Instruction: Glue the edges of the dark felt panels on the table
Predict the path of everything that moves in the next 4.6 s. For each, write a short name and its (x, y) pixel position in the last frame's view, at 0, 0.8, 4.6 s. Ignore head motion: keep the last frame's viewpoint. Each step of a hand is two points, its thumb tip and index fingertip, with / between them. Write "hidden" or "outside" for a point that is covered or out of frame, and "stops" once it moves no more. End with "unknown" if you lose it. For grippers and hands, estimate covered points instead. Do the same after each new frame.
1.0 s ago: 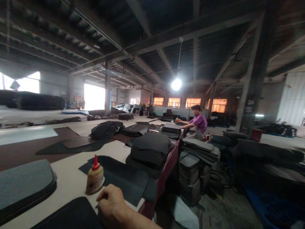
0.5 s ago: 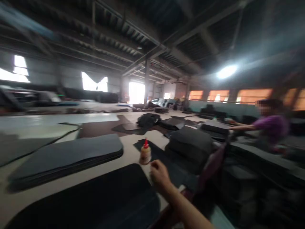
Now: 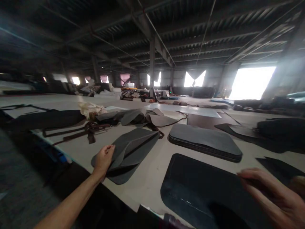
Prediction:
dark gray felt panel: (132, 148) (129, 144) (209, 172)
left hand: (115, 145)/(115, 148) (114, 139)/(114, 140) (168, 143)/(163, 141)
right hand: (246, 187)/(242, 179) (128, 172)/(131, 171) outside

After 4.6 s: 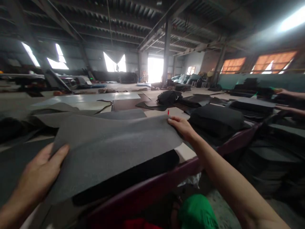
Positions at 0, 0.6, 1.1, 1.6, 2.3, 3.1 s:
dark gray felt panel: (117, 148) (126, 160) (127, 162) (130, 160) (141, 157) (135, 160)
left hand: (64, 145)/(60, 146) (90, 156)/(87, 157) (91, 156)/(87, 158) (92, 161)/(89, 161) (92, 165)/(92, 163) (97, 159)/(98, 153)
right hand: (168, 121)/(167, 123) (168, 142)/(171, 145) (167, 143)/(170, 146) (168, 145)/(169, 147) (169, 147)/(171, 147) (162, 139)/(164, 136)

